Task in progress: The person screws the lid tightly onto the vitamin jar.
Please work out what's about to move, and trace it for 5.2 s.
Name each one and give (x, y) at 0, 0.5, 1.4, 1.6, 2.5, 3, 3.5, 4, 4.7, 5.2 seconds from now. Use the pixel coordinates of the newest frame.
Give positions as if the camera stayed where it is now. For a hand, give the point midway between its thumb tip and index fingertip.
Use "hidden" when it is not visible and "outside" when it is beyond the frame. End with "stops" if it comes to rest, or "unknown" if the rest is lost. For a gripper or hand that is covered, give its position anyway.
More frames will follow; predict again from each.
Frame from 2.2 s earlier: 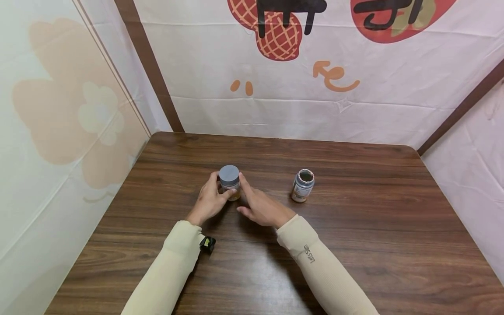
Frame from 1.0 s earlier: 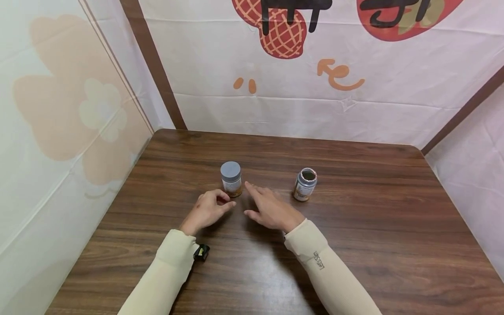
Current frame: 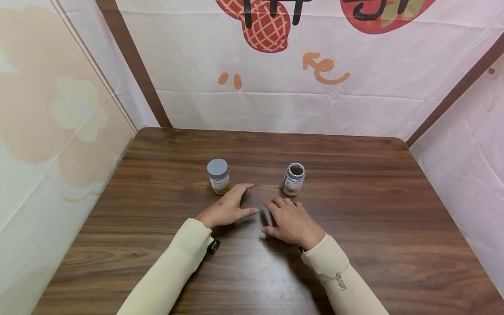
vitamin jar with dark contents: (294, 179) (294, 179) (294, 179) (294, 177) (293, 178) (291, 179) (287, 181) (281, 183) (269, 189) (262, 192)
gray jar lid with orange inside: hidden hidden (291, 230) (291, 230) (291, 231) (288, 231) (286, 229) (286, 226) (284, 221) (284, 218)
left hand: (246, 197) (261, 187) (282, 174) (284, 172) (284, 173) (282, 175) (279, 177) (272, 179) (261, 185) (254, 188)
right hand: (253, 216) (264, 222) (276, 230) (277, 232) (279, 234) (277, 233) (275, 229) (275, 226) (272, 221) (272, 219)

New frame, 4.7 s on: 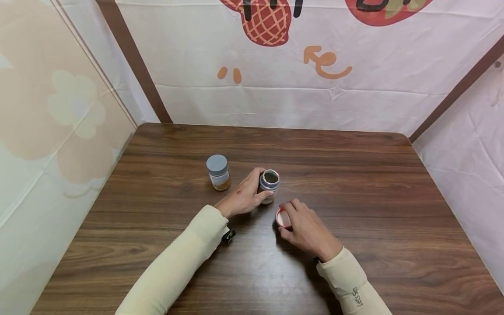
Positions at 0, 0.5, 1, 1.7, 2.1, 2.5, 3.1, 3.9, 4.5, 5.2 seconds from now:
vitamin jar with dark contents: (269, 186) (261, 189) (259, 192) (262, 195) (263, 196) (267, 197) (268, 201) stops
gray jar lid with orange inside: (283, 219) (283, 215) (284, 211) (288, 208) (291, 206) (292, 204) (288, 203) (283, 204) (280, 204) (279, 203)
left hand: (260, 182) (253, 185) (251, 190) (254, 195) (257, 195) (261, 199) (266, 200) stops
right hand: (271, 218) (271, 216) (272, 212) (275, 205) (277, 199) (278, 201) (275, 198) (271, 202) (268, 202) (266, 201)

